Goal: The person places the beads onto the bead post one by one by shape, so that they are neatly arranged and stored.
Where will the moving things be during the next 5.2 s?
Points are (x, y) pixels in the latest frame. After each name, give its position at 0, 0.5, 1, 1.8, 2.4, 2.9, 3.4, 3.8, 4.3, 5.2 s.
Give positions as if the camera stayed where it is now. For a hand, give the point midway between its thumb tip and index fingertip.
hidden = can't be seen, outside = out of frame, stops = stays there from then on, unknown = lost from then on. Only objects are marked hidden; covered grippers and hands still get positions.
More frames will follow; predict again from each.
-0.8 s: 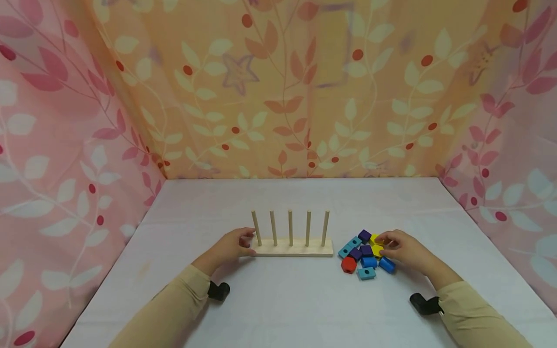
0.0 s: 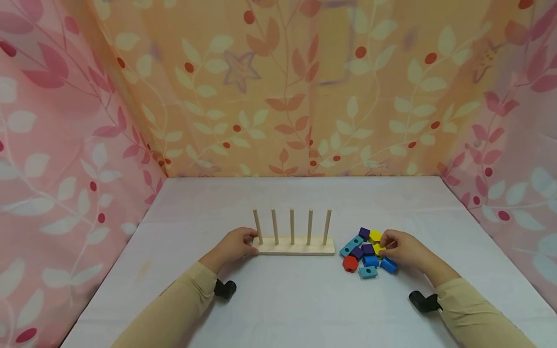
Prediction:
yellow hexagonal bead: (379, 249) (379, 250) (379, 250) (372, 217) (331, 196) (292, 198) (264, 200) (254, 202) (253, 209) (258, 230)
right hand: (380, 251) (380, 254) (379, 251) (370, 218) (329, 197) (290, 200) (261, 200) (252, 202) (252, 206) (259, 228)

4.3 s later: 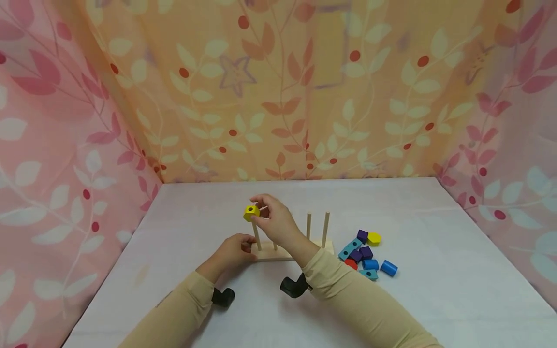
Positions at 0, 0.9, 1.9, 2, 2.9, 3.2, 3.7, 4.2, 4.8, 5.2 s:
yellow hexagonal bead: (251, 213) (256, 234) (258, 244) (258, 246) (261, 242) stops
right hand: (249, 210) (257, 233) (262, 244) (263, 244) (265, 239) (268, 236) (286, 238) (328, 244) (351, 262) (348, 266)

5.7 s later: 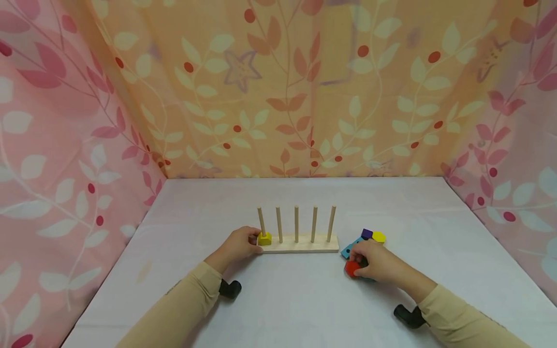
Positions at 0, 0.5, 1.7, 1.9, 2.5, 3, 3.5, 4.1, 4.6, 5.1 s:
red hexagonal bead: (352, 269) (351, 272) (328, 218) (314, 212) (280, 201) (261, 202) (261, 203) (259, 206) (260, 212) (262, 221)
right hand: (354, 271) (350, 274) (325, 221) (312, 215) (276, 203) (258, 202) (257, 202) (256, 206) (262, 207) (262, 220)

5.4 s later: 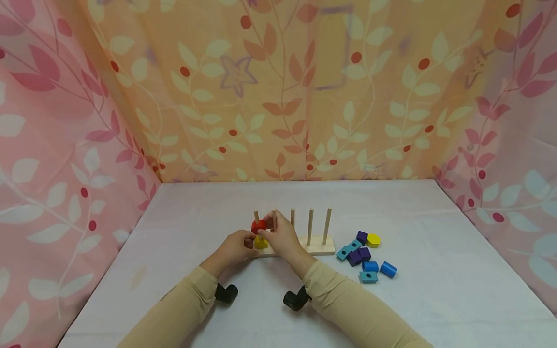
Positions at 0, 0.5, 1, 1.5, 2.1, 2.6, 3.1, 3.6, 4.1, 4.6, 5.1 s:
right hand: (260, 227) (261, 232) (262, 232) (267, 232) (285, 235) (319, 235) (360, 225) (377, 229) (372, 239) (374, 242) (376, 245)

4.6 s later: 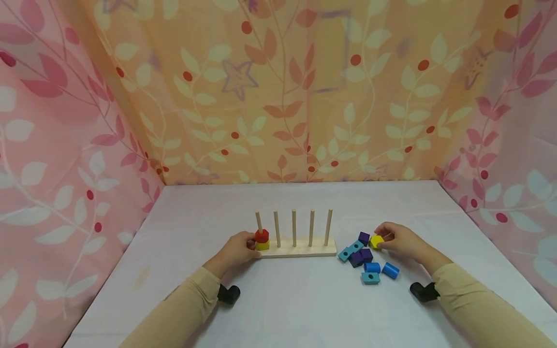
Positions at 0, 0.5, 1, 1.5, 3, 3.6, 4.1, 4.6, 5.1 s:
yellow hexagonal bead: (377, 242) (378, 242) (378, 222) (360, 202) (267, 200) (258, 206) (257, 206) (257, 214) (258, 220)
right hand: (376, 243) (378, 246) (377, 225) (359, 206) (265, 205) (255, 208) (254, 207) (256, 212) (260, 214)

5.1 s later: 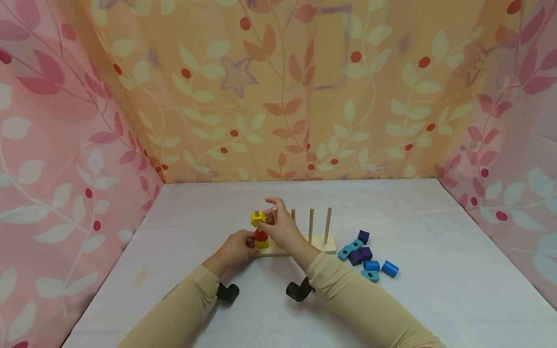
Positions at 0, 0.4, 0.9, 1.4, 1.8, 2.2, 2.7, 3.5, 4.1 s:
right hand: (259, 212) (259, 222) (261, 225) (264, 225) (272, 226) (288, 229) (337, 228) (385, 258) (384, 268)

